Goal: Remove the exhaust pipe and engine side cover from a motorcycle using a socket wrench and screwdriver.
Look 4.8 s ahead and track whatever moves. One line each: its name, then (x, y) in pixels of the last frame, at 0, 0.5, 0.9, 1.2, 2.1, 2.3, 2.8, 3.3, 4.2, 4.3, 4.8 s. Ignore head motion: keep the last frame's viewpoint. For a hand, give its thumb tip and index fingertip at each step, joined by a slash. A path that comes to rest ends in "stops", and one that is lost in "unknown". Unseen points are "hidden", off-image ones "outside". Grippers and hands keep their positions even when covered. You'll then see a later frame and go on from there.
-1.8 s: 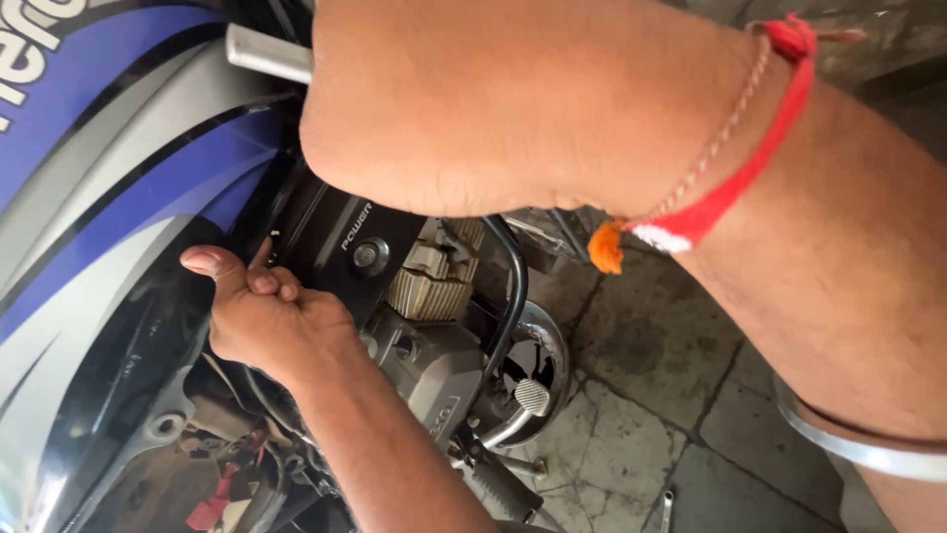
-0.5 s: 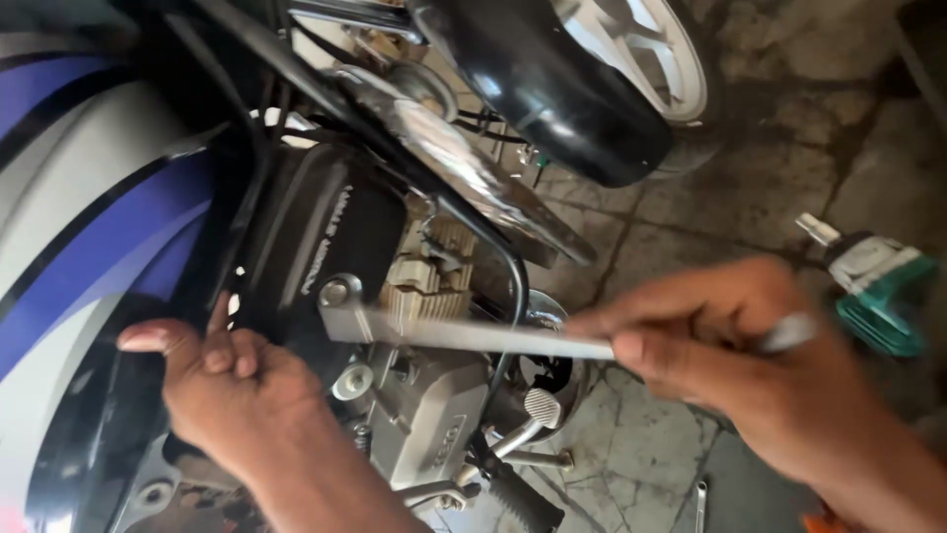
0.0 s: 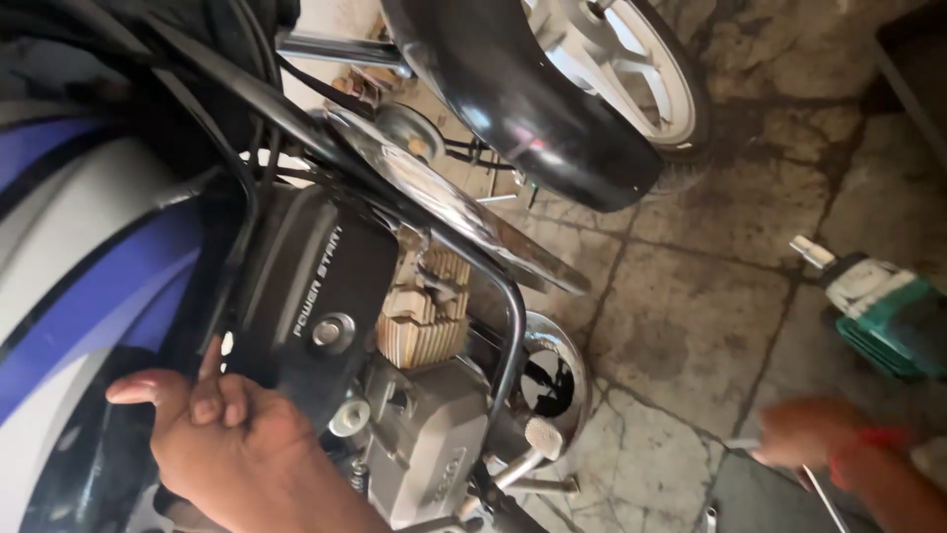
steel T-handle socket wrench: (818, 489) (773, 476) stops
left hand: (146, 380)/(132, 377) (184, 380)/(151, 383) (163, 380)/(167, 371) (159, 384)/(166, 371) (169, 372)/(169, 372) (170, 376)/(169, 363) (158, 380)/(166, 359) (179, 377)/(154, 363) (184, 374)/(150, 361) (184, 375)/(152, 362) (144, 382)/(175, 354)
right hand: (759, 459)/(785, 455) (392, 402)/(350, 357) (269, 271)/(280, 254) (275, 208)/(289, 228) (255, 189)/(215, 212) (262, 165)/(238, 179) (235, 135)/(260, 123) (270, 114)/(270, 150) (277, 159)/(213, 195) (262, 167)/(213, 181) (375, 268)/(360, 258)

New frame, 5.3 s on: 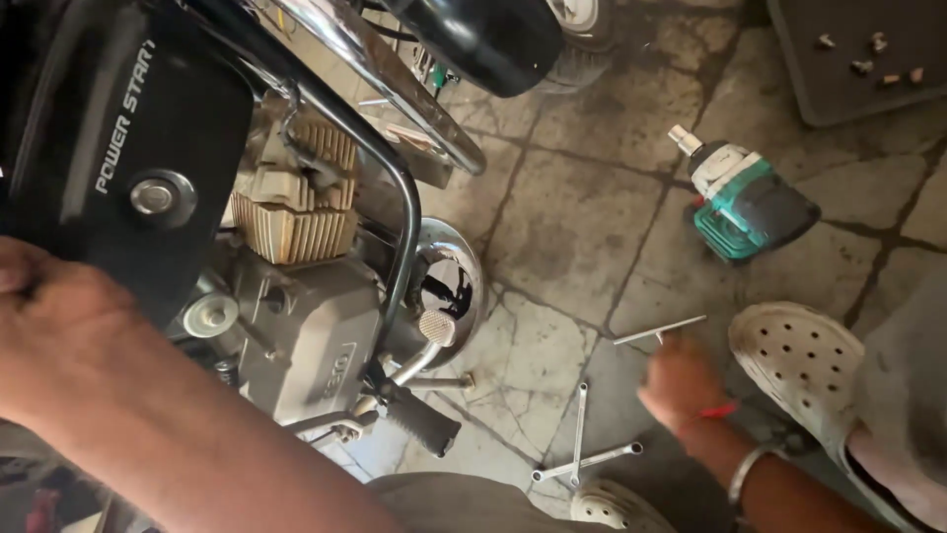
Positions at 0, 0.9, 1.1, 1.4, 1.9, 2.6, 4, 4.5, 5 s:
steel T-handle socket wrench: (664, 352) (478, 267) (414, 179) (3, 69) hidden hidden hidden hidden hidden
right hand: (647, 376)/(659, 352) (594, 244)/(600, 299) (822, 104)/(786, 241) outside/(408, 175) outside/(48, 360) outside/(183, 54) outside outside outside

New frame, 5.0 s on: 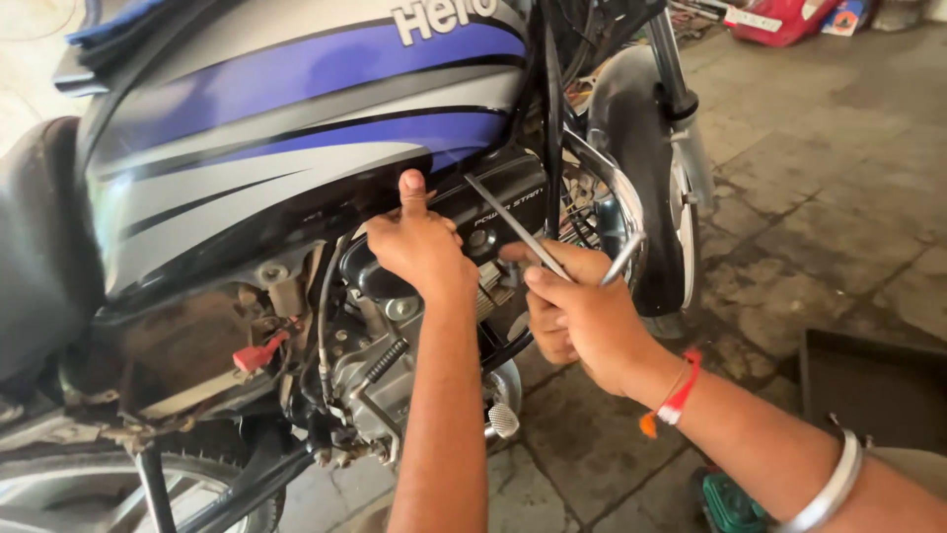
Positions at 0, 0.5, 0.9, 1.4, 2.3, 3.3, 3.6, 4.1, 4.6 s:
steel T-handle socket wrench: (530, 241) (499, 247) (515, 264) (508, 243) (523, 246) (504, 245) (472, 243) (488, 249) (497, 251)
left hand: (408, 168)/(417, 209) (586, 208)/(556, 201) (668, 224)/(629, 282) (480, 223)/(510, 227) (486, 189)/(495, 195) (487, 191)/(502, 199) (490, 210)/(465, 209) (525, 226)/(539, 300) (420, 245)/(446, 267)
right hand: (534, 267)/(503, 258) (510, 287)/(500, 282) (537, 284)/(502, 271) (571, 304)/(522, 233) (541, 310)/(576, 295) (515, 269)/(520, 305) (541, 274)/(543, 294) (553, 286)/(558, 288) (524, 297)/(554, 304)

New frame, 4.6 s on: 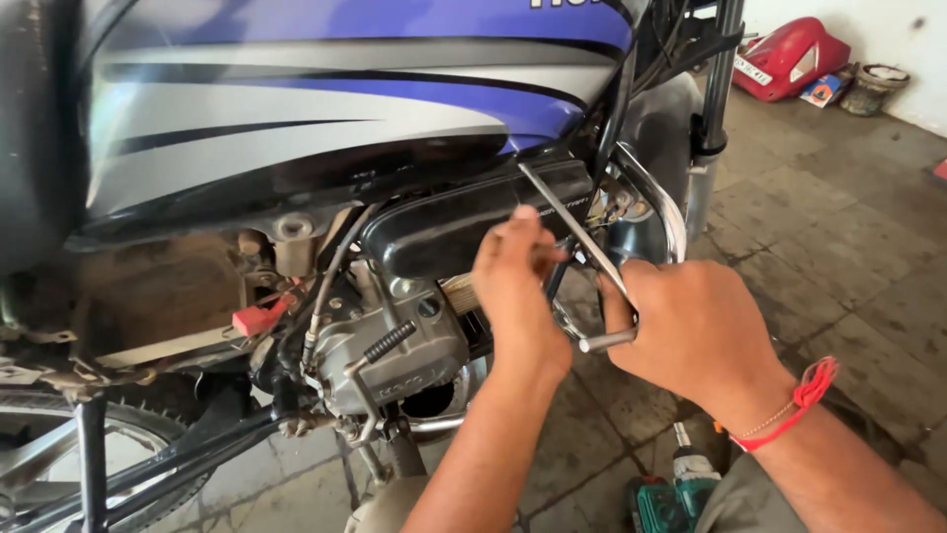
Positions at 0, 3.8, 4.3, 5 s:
steel T-handle socket wrench: (586, 241) hidden hidden (711, 253)

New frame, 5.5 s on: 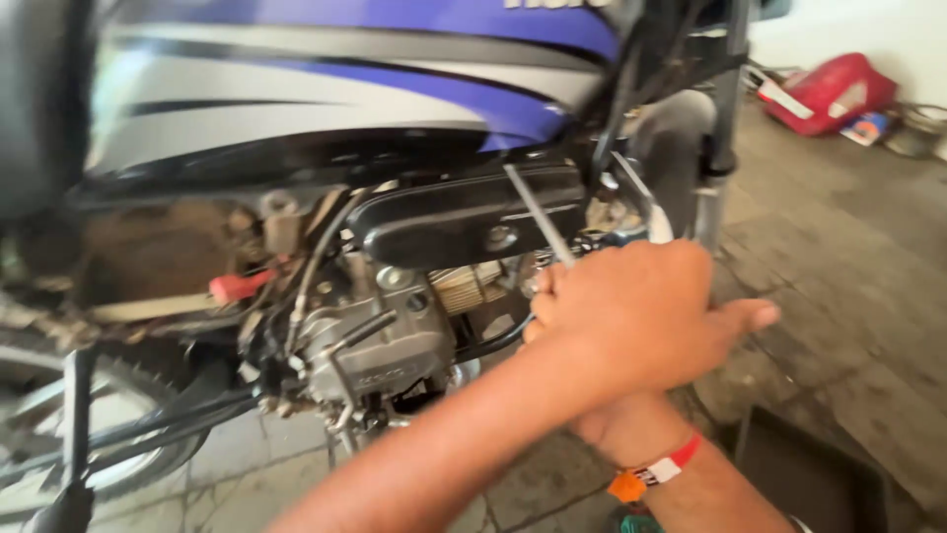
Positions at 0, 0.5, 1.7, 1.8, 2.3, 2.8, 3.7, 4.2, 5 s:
steel T-handle socket wrench: (562, 252) (524, 227) (577, 229) stops
left hand: (767, 307)/(675, 312) (644, 266)/(581, 309) (549, 189)/(578, 197) (560, 186)/(572, 200) (561, 186)/(571, 195) (561, 185)/(569, 195) (562, 178)/(562, 182) (566, 169)/(571, 179) (575, 185)/(561, 175)
right hand: (588, 280)/(559, 286) (530, 302)/(532, 277) (601, 288)/(606, 266) (609, 280)/(620, 271) (652, 285)/(654, 291) (608, 274)/(638, 240) (681, 255)/(631, 256) (617, 208)/(600, 210) (668, 203)/(628, 229)

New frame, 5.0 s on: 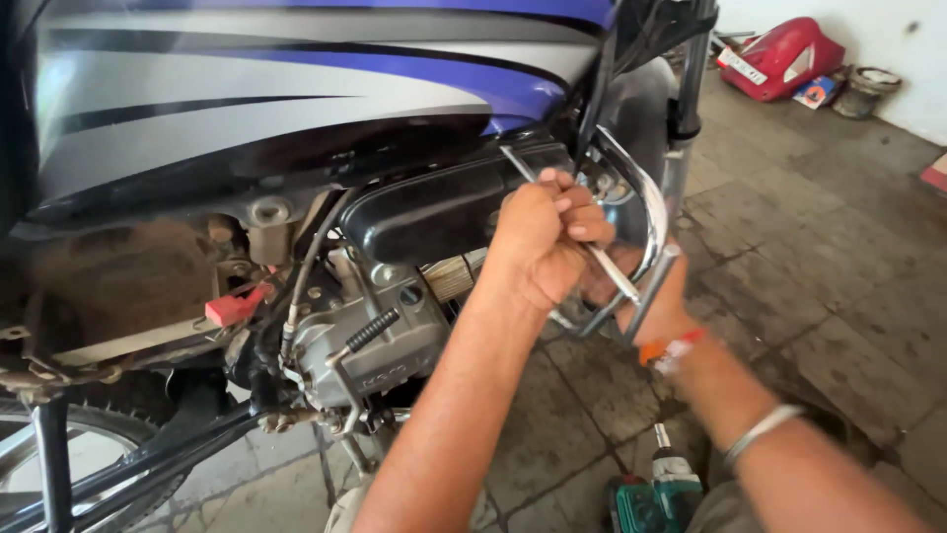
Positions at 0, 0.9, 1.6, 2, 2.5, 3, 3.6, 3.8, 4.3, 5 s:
steel T-handle socket wrench: (584, 240) (585, 284) (590, 277) (599, 294) (595, 279) (584, 288) (582, 266) (588, 279) (566, 293) (567, 285)
left hand: (575, 191)/(561, 181) (564, 207)/(569, 215) (564, 194)/(571, 206) (561, 204)/(570, 214) (565, 193)/(567, 207) (553, 190)/(550, 201) (558, 196)/(553, 197) (552, 195)/(552, 200) (547, 192)/(543, 199) (550, 204)/(572, 254)
right hand: (670, 205)/(627, 233) (694, 324)/(681, 331) (668, 489)/(552, 499) (700, 370)/(643, 359) (673, 355)/(690, 365) (629, 394)/(621, 352) (628, 319)/(644, 300) (605, 328)/(674, 299) (629, 421)/(695, 384) (619, 412)/(598, 328)

